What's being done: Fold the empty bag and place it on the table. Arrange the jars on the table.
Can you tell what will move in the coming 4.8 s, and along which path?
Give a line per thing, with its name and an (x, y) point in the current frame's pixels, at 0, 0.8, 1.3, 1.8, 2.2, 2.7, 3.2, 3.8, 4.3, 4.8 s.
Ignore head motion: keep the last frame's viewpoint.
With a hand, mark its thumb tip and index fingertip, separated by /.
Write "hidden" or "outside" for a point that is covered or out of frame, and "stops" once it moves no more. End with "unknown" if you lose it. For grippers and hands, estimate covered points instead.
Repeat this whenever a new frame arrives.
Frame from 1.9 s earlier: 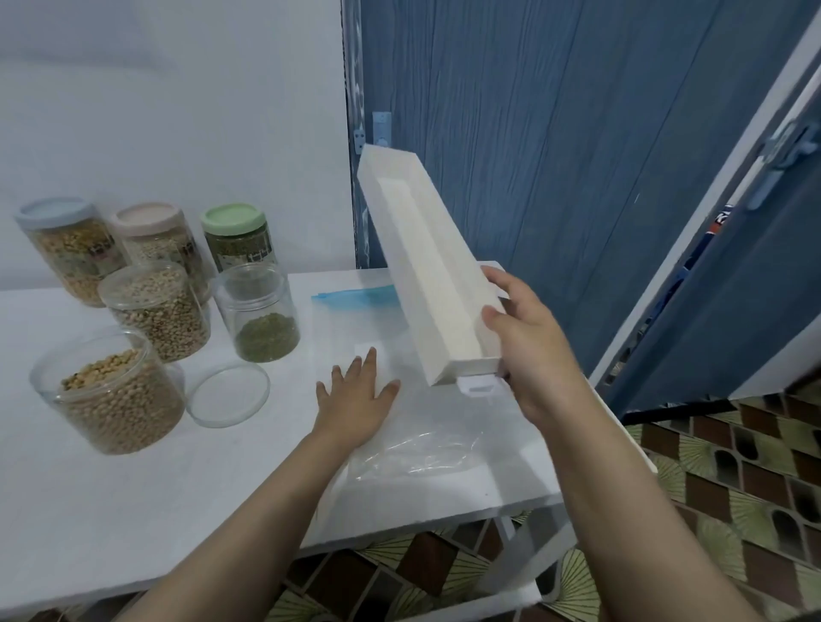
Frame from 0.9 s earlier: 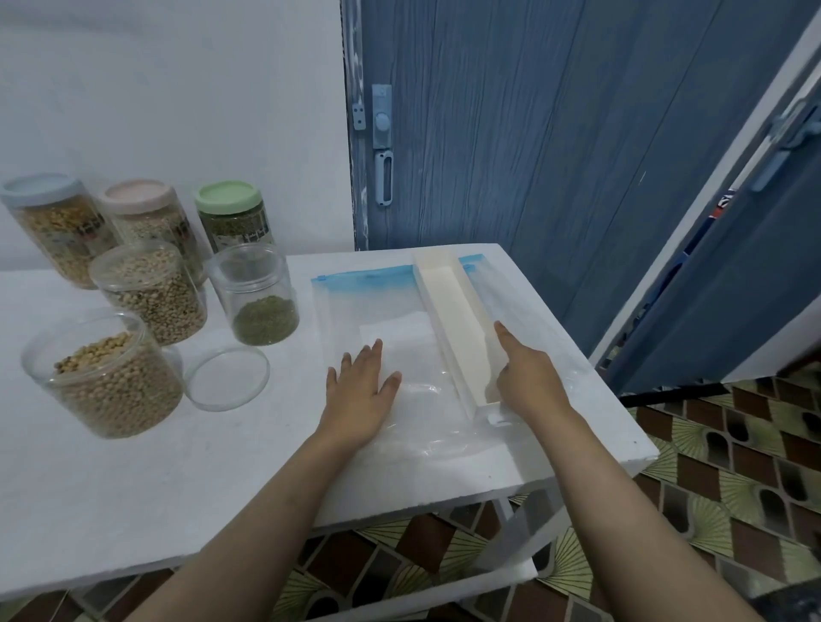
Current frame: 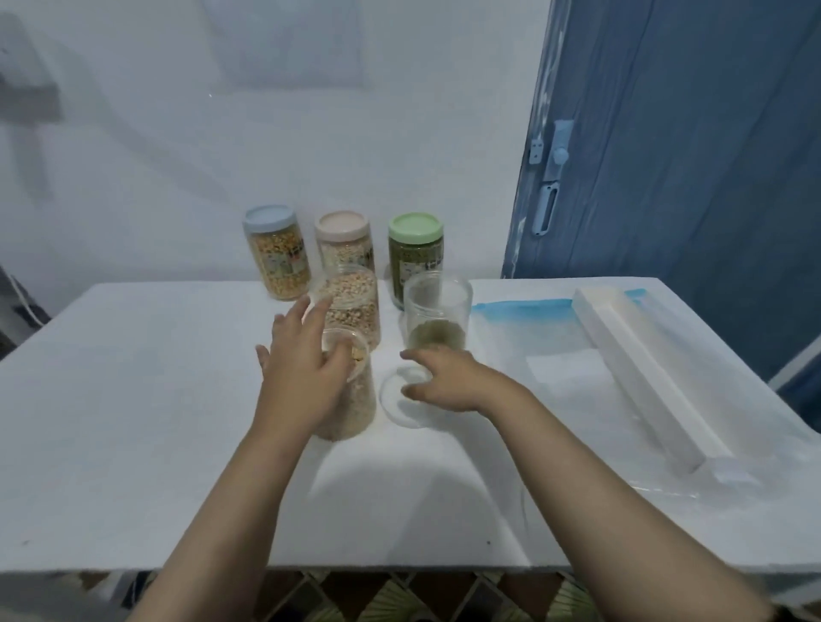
clear round lid: (410, 396) (359, 325) (325, 351) (320, 352) (315, 355) (316, 355) (308, 356) (305, 357) (246, 324) (233, 280)
clear jar of soybeans: (344, 387) (316, 388) (315, 388) (315, 388) (311, 389) (314, 389) (307, 391) (307, 392) (258, 358) (247, 308)
left hand: (344, 330)/(327, 290) (283, 336)/(286, 310) (296, 353)/(295, 322) (291, 353)/(295, 324) (283, 352)/(281, 327) (285, 355)/(285, 327) (298, 382)/(289, 330) (293, 380)/(286, 334) (236, 328)/(231, 305) (228, 263)/(219, 237)
right hand: (401, 385)/(402, 347) (312, 356)/(366, 282) (318, 371)/(357, 340) (353, 348)/(346, 327) (350, 337)/(354, 334) (360, 341)/(357, 337) (326, 382)/(345, 337) (327, 380)/(343, 339) (276, 322)/(282, 305) (263, 259)/(286, 225)

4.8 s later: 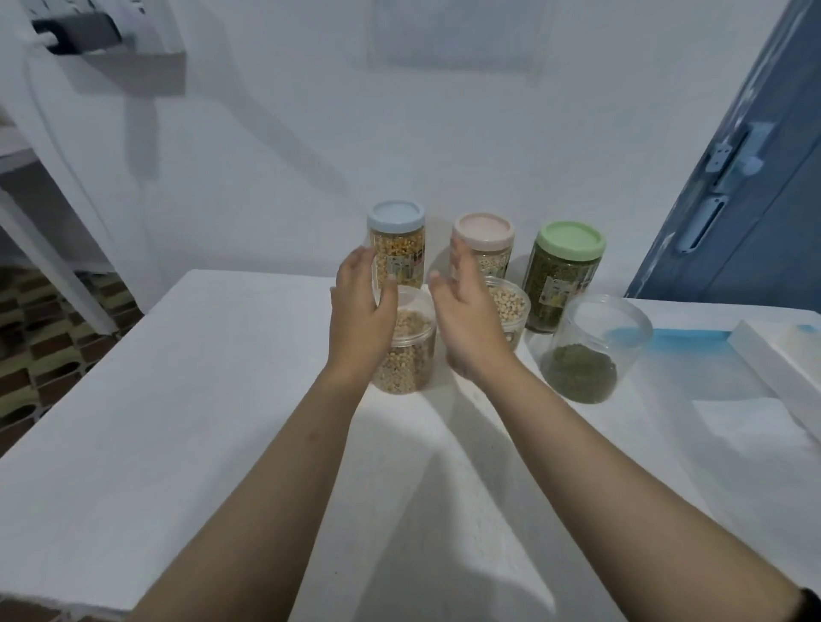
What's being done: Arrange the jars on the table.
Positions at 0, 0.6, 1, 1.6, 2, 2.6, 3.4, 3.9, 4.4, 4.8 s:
clear jar of soybeans: (407, 346) (407, 346) (407, 346) (407, 346) (407, 346) (407, 346) (405, 304) (396, 297) stops
clear jar of pale beans: (503, 315) (503, 315) (503, 315) (503, 315) (503, 315) (503, 315) (460, 290) (467, 286) stops
clear jar of green beans: (594, 350) (594, 350) (594, 350) (594, 350) (594, 350) (594, 350) (594, 350) (594, 350) (556, 318) (554, 306)
jar with pink lid: (485, 250) (467, 247) (464, 238) (470, 234) stops
jar with green lid: (561, 273) (561, 273) (561, 273) (552, 274) (548, 254) (554, 243) stops
left hand: (388, 273)/(374, 241) (410, 249)/(401, 210) (407, 243)/(404, 205) (488, 235)/(488, 198) (479, 238)/(490, 201) (452, 269)/(441, 237) (436, 266)/(420, 235) (499, 275)/(497, 248) (490, 301)/(486, 272) (490, 299)/(489, 267)
right hand: (432, 271)/(453, 232) (473, 252)/(456, 205) (469, 236)/(458, 196) (559, 269)/(547, 215) (562, 249)/(544, 198) (494, 289)/(503, 241) (455, 269)/(461, 253) (525, 280)/(533, 253) (546, 296)/(551, 273) (544, 285)/(547, 264)

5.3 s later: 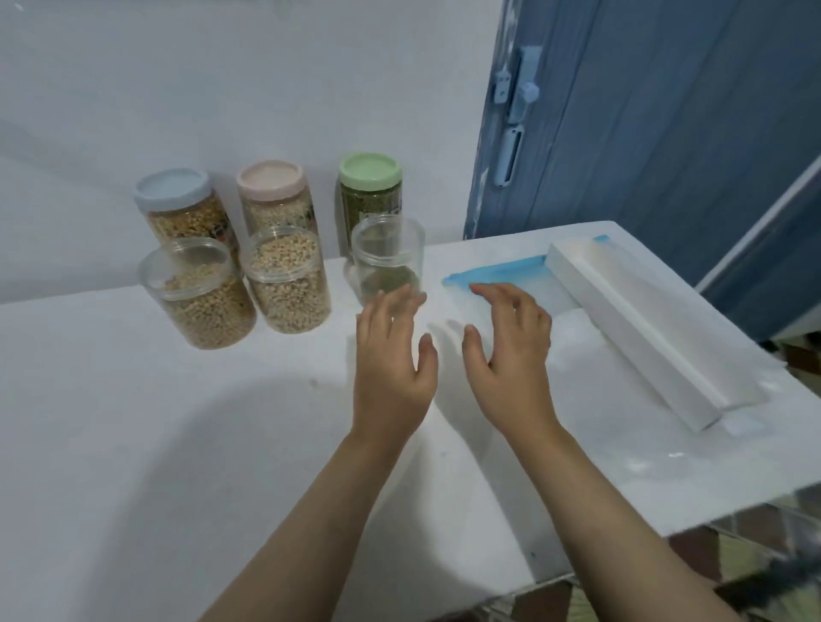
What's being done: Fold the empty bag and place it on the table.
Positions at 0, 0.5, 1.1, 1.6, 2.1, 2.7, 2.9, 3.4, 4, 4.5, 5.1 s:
long white tray: (645, 327) (645, 327) (692, 293) (703, 313) (715, 318) (747, 288) (739, 301) (756, 320) outside outside outside
clear zip bags with blue seal: (597, 372) (597, 372) (598, 355) (610, 357) (603, 357) (557, 368) (556, 368) (566, 369) (599, 362) (610, 365) (595, 372)
left hand: (421, 335)/(418, 296) (554, 354)/(506, 316) (570, 359)/(533, 325) (605, 356)/(567, 309) (611, 352)/(579, 312) (525, 377)/(495, 334) (521, 374)/(493, 334) (531, 367)/(504, 328) (563, 343)/(539, 308) (596, 356)/(588, 308) (591, 381)/(563, 331)
right hand: (474, 325)/(474, 284) (638, 335)/(635, 290) (699, 344)/(688, 302) (693, 355)/(684, 312) (689, 357)/(684, 310) (687, 329)/(693, 263) (695, 338)/(691, 270) (694, 346)/(711, 271) (710, 339)/(731, 268) (717, 347)/(733, 275) (720, 325)/(751, 247)

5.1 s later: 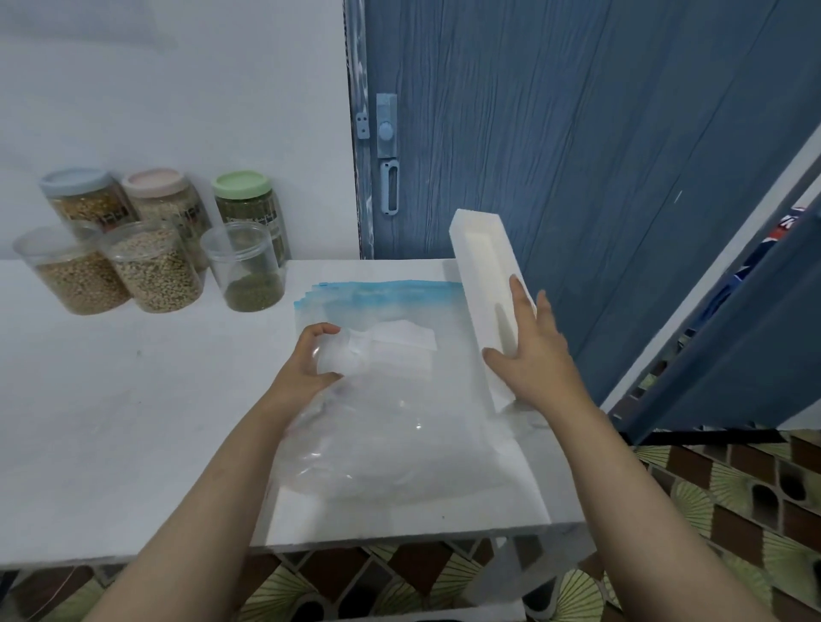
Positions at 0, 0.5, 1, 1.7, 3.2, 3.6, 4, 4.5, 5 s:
long white tray: (495, 305) (474, 328) (498, 339) stops
clear zip bags with blue seal: (391, 385) (355, 388) (343, 386) (344, 371) (365, 369) (357, 370) (358, 377) (352, 370) (338, 334)
left hand: (347, 382)/(339, 334) (294, 360)/(280, 327) (280, 366)/(273, 335) (276, 360)/(278, 319) (317, 375)/(312, 344) (350, 412)/(335, 372) (345, 432)/(334, 381) (305, 424)/(324, 415) (277, 340)/(275, 295)
right hand: (488, 349)/(517, 277) (444, 345)/(451, 305) (422, 379)/(419, 316) (414, 393)/(412, 314) (417, 369)/(429, 342) (363, 400)/(378, 359) (368, 422)/(383, 377) (375, 414)/(395, 365) (402, 369)/(417, 297)

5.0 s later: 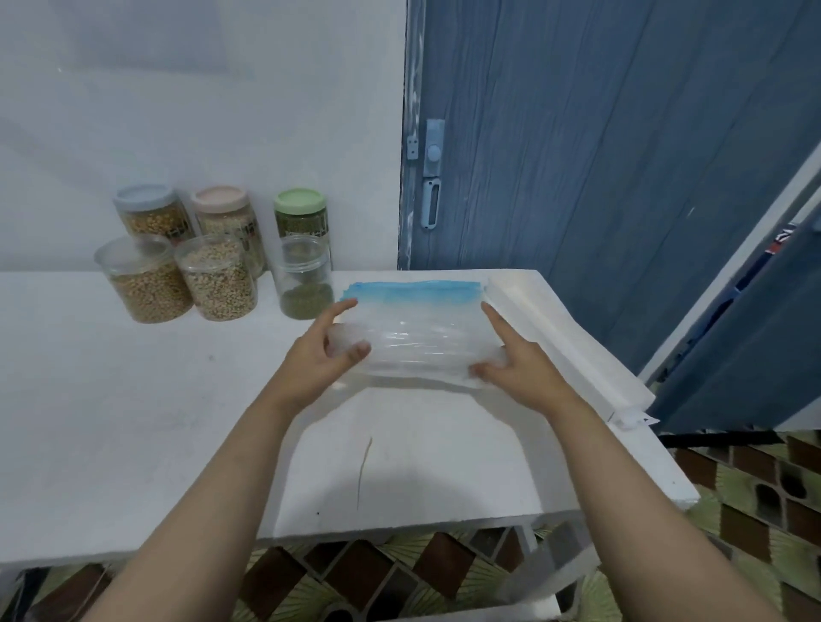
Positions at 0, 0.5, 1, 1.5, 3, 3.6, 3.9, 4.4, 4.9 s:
clear zip bags with blue seal: (417, 336) (412, 344) (403, 358) (398, 364) (385, 345) (394, 339) (396, 342) (388, 347) (386, 353)
left hand: (375, 341)/(362, 301) (358, 310)/(337, 270) (379, 318)/(375, 289) (379, 327)/(367, 310) (361, 357)/(345, 335) (372, 318)/(365, 298) (366, 317)/(359, 316) (363, 321)/(359, 332) (355, 326)/(350, 344)
right hand: (471, 368)/(482, 303) (448, 309)/(450, 256) (423, 306)/(432, 290) (413, 324)/(417, 302) (417, 340)/(408, 303) (420, 326)/(419, 281) (417, 318)/(414, 275) (404, 306)/(387, 271) (411, 316)/(409, 281)

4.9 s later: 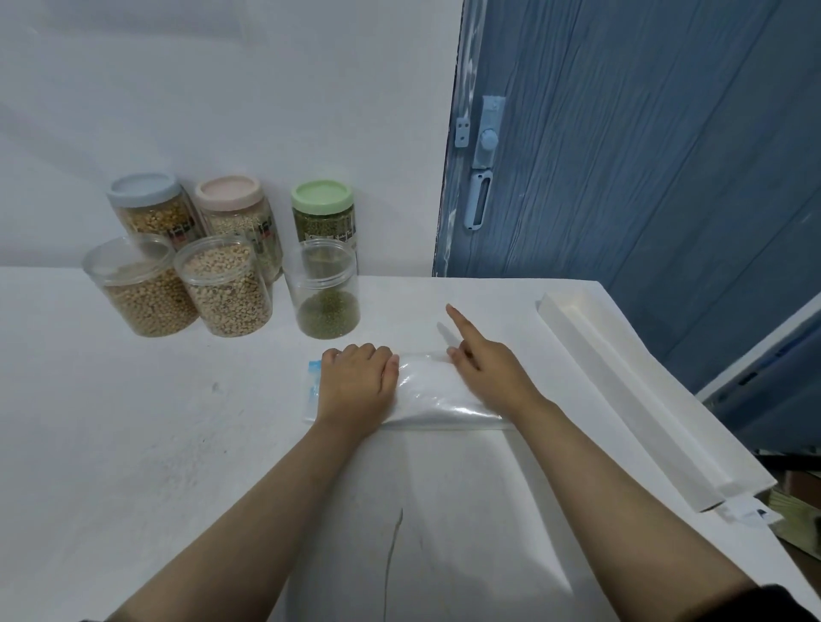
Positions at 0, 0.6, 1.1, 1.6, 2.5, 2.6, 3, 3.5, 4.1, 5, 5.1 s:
long white tray: (647, 392) (647, 392) (646, 396) (512, 343) (478, 360) stops
clear zip bags with blue seal: (421, 390) (429, 414) (441, 415) (437, 415) (438, 437) (438, 439) (435, 450) (440, 449) (472, 310) (462, 355) (462, 356)
left hand: (384, 356)/(377, 375) (398, 383)/(393, 364) (403, 388)/(400, 369) (400, 386)/(399, 365) (411, 403)/(397, 394) (407, 400)/(393, 397) (405, 404)/(391, 405) (408, 402)/(398, 396) (442, 269)/(427, 266) (423, 316)/(426, 309) (420, 325)/(425, 315)
right hand: (452, 347)/(451, 302) (465, 372)/(468, 322) (573, 363)/(578, 307) (458, 327)/(465, 292) (442, 389)/(448, 345) (441, 383)/(450, 343) (441, 388)/(440, 344) (442, 389)/(452, 348) (464, 264)/(475, 239) (486, 327)/(480, 302) (488, 332)/(484, 306)

